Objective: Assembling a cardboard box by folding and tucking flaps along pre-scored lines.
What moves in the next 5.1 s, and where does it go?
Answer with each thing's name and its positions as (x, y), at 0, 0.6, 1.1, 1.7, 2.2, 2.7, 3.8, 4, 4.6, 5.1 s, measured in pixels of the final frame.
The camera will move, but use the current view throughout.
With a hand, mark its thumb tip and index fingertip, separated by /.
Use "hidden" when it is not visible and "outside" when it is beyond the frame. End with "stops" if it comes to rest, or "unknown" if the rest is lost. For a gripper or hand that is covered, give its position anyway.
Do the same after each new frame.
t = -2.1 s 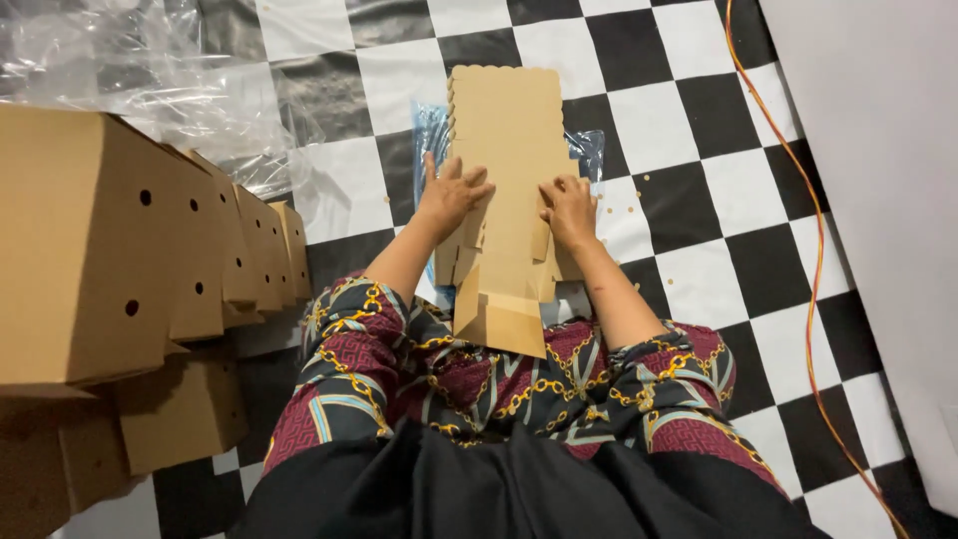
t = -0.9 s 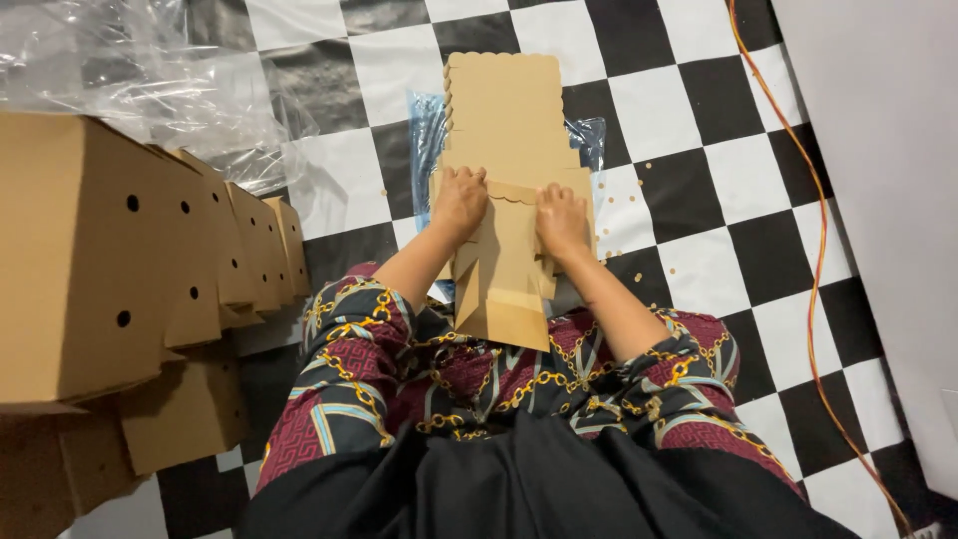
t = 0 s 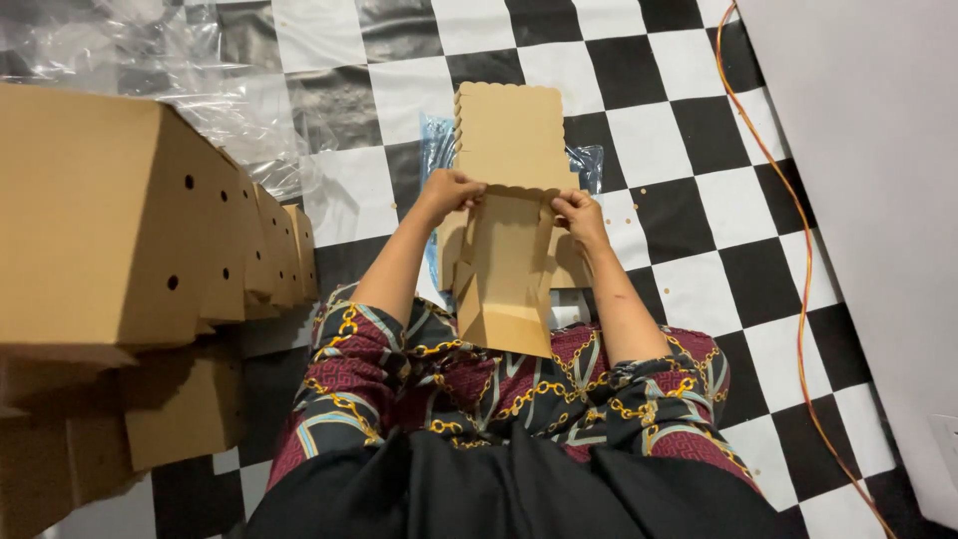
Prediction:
brown cardboard box with scalloped lid: (507, 266) (517, 227) (515, 257) (504, 287) (507, 281) (506, 275) (480, 206) (474, 208) (457, 200) (451, 229)
left hand: (484, 190)/(478, 189) (489, 191)/(482, 188) (474, 232)/(476, 217) (477, 254)/(489, 245) (471, 246)/(472, 243) (469, 236)/(466, 238) (457, 196)/(432, 168) (460, 247)/(473, 224) (465, 235)/(465, 241) (514, 253)/(519, 232)
right hand: (552, 199)/(555, 194) (535, 222)/(543, 212) (543, 240)/(545, 240) (526, 257)/(507, 250) (541, 256)/(530, 249) (555, 242)/(537, 235) (567, 238)/(572, 230) (528, 267)/(515, 260) (527, 257)/(524, 226) (537, 245)/(526, 248)

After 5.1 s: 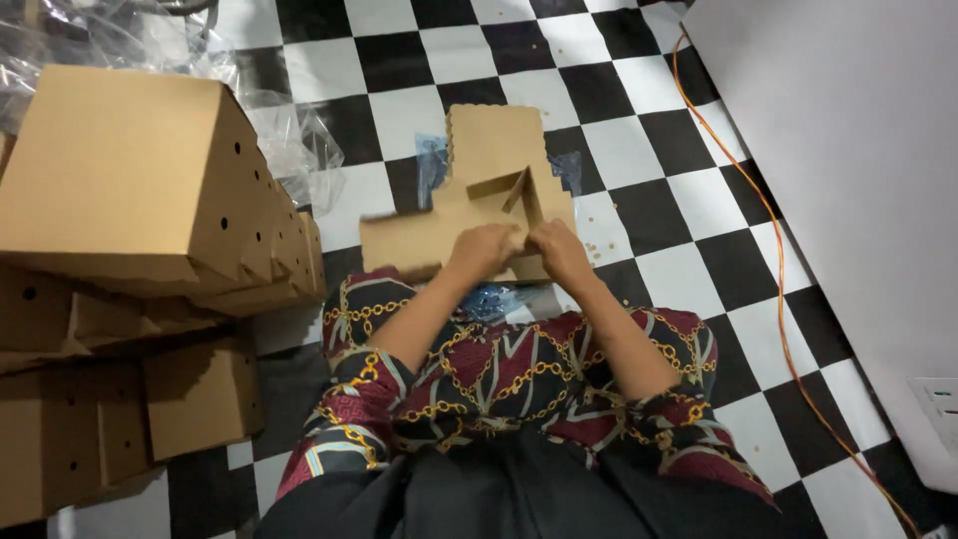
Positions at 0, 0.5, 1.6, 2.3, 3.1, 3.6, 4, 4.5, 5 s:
brown cardboard box with scalloped lid: (457, 228) (460, 237) (464, 205) (461, 212) (467, 216) (458, 221) (441, 227) (464, 198) (471, 207)
left hand: (515, 245)/(518, 227) (527, 261)/(532, 260) (528, 207)/(529, 204) (534, 236)/(532, 229) (540, 249)/(545, 245) (529, 243)/(534, 226) (513, 221)/(514, 215) (471, 226)/(469, 220) (503, 242)/(503, 237)
right hand: (536, 237)/(526, 242) (549, 251)/(550, 252) (535, 217)/(560, 209) (534, 231)/(545, 228) (541, 247)/(560, 242) (532, 248)/(551, 224) (521, 239)/(524, 240) (545, 220)/(544, 221) (513, 237)/(513, 235)

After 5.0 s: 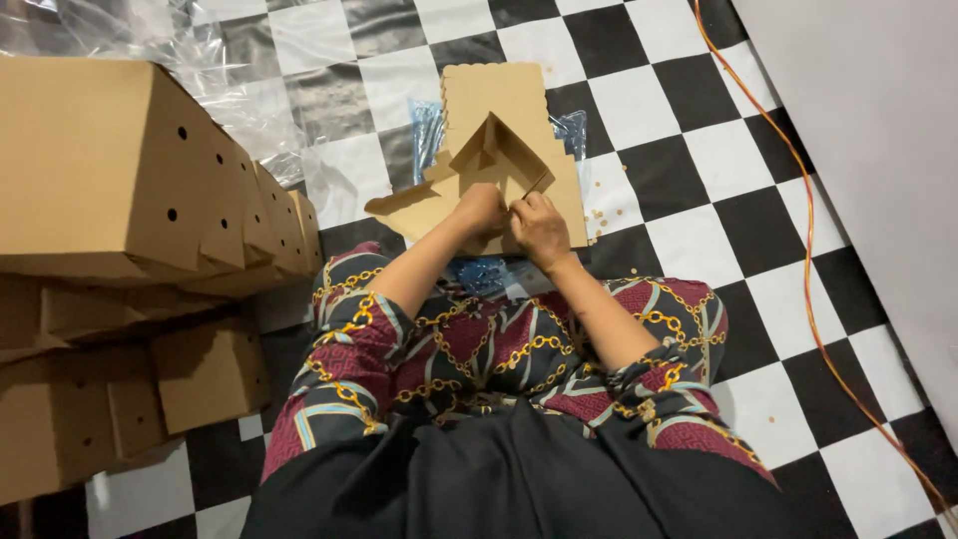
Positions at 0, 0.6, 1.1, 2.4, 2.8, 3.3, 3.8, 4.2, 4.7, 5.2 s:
brown cardboard box with scalloped lid: (469, 183) (472, 189) (467, 183) (487, 185) (494, 179) (494, 187) (515, 192) (517, 198) (506, 193) (508, 194)
left hand: (504, 218)/(504, 213) (502, 211)/(500, 194) (506, 206)/(504, 181) (490, 196)/(499, 196) (505, 234)/(504, 238) (498, 238)/(504, 235) (472, 219)/(467, 220) (469, 223)/(466, 228) (458, 208)/(458, 207) (462, 198)/(441, 198)
right hand: (513, 214)/(513, 211) (513, 205)/(530, 189) (514, 205)/(522, 189) (522, 235)/(533, 209) (510, 236)/(498, 222) (475, 219)/(474, 213) (459, 216)/(470, 205) (466, 233)/(470, 230) (569, 193)/(548, 178) (549, 205)/(553, 206)

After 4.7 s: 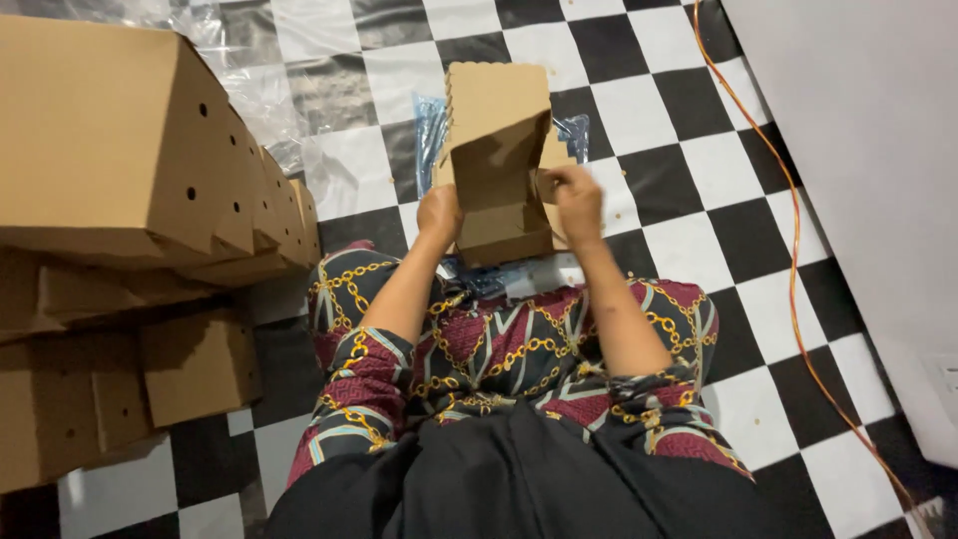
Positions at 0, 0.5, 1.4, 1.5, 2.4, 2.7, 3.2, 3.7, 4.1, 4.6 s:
brown cardboard box with scalloped lid: (501, 189) (503, 189) (488, 175) (481, 179) (460, 180) (463, 182) (463, 183) (461, 186) (454, 186) (454, 189)
left hand: (452, 202)/(452, 201) (458, 191)/(437, 191) (520, 240)/(516, 224) (524, 234)/(515, 217) (480, 218)/(485, 219) (487, 221)/(490, 222) (496, 225)/(496, 217) (505, 234)/(498, 232) (496, 229)/(493, 211) (501, 234)/(501, 206)
right hand: (565, 190)/(545, 175) (542, 203)/(546, 203) (510, 202)/(519, 205) (514, 199)/(530, 190) (487, 234)/(502, 222) (483, 226)/(502, 214) (493, 230)/(506, 222) (501, 233)/(513, 220) (498, 232)/(505, 221) (501, 254)/(511, 209)

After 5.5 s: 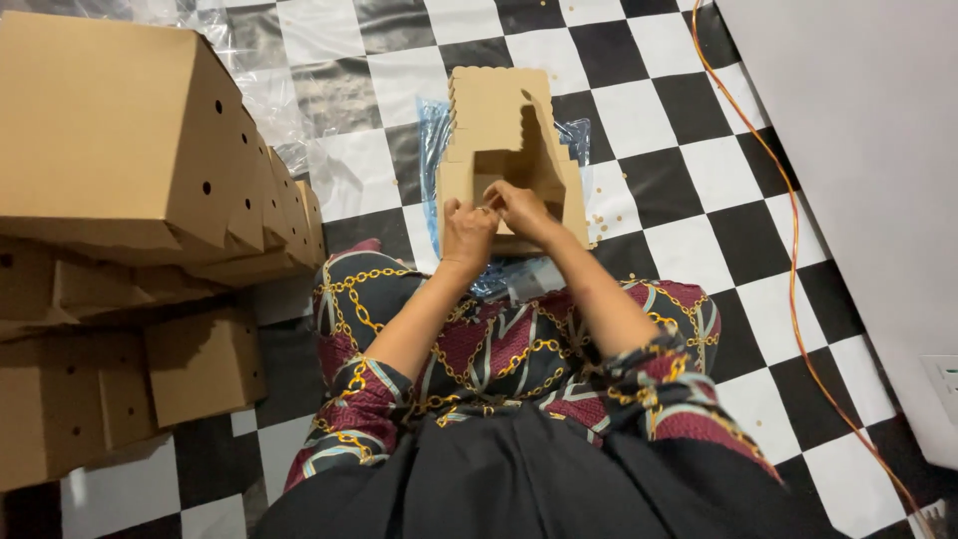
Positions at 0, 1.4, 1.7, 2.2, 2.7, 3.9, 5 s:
brown cardboard box with scalloped lid: (521, 177) (512, 178) (509, 174) (469, 177) (448, 195) (456, 181) (459, 212)
left hand: (486, 223)/(492, 225) (476, 229)/(484, 234) (491, 232)/(496, 235) (512, 206)/(501, 203) (511, 210)/(496, 214) (506, 230)/(497, 222) (509, 233)/(490, 239)
right hand: (498, 213)/(484, 197) (548, 207)/(582, 192) (533, 205)/(542, 201) (498, 213)/(516, 206) (497, 216)/(507, 214) (514, 200)/(513, 207) (499, 228)/(514, 224)

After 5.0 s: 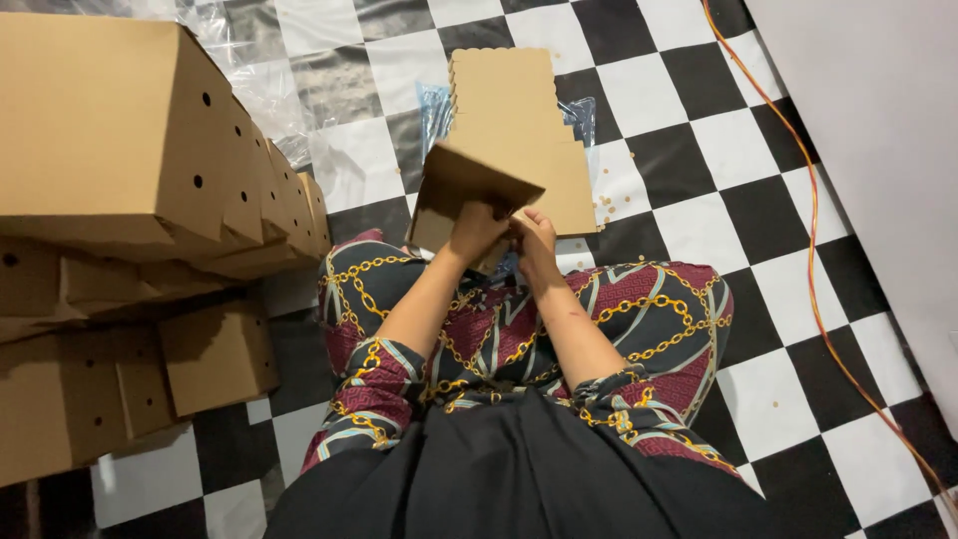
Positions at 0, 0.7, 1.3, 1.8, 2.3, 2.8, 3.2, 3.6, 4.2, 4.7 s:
brown cardboard box with scalloped lid: (467, 199) (467, 193) (473, 190) (476, 189) (475, 189) (475, 194) (462, 195) (478, 178) (480, 180) (462, 191)
left hand: (519, 220)/(500, 226) (510, 221)/(503, 218) (515, 233)/(506, 231) (512, 228)/(513, 220) (518, 227)/(517, 223) (517, 235)/(516, 231) (505, 229)/(499, 230) (515, 216)/(508, 224) (517, 212)/(513, 209) (527, 186)/(524, 183)
right hand: (508, 215)/(524, 210) (506, 219)/(519, 212) (512, 224)/(530, 213) (517, 234)/(533, 211) (514, 232)/(519, 217) (512, 228)/(516, 223) (521, 220)/(519, 213) (516, 199)/(541, 163) (544, 194)/(546, 161) (529, 193)/(534, 175)

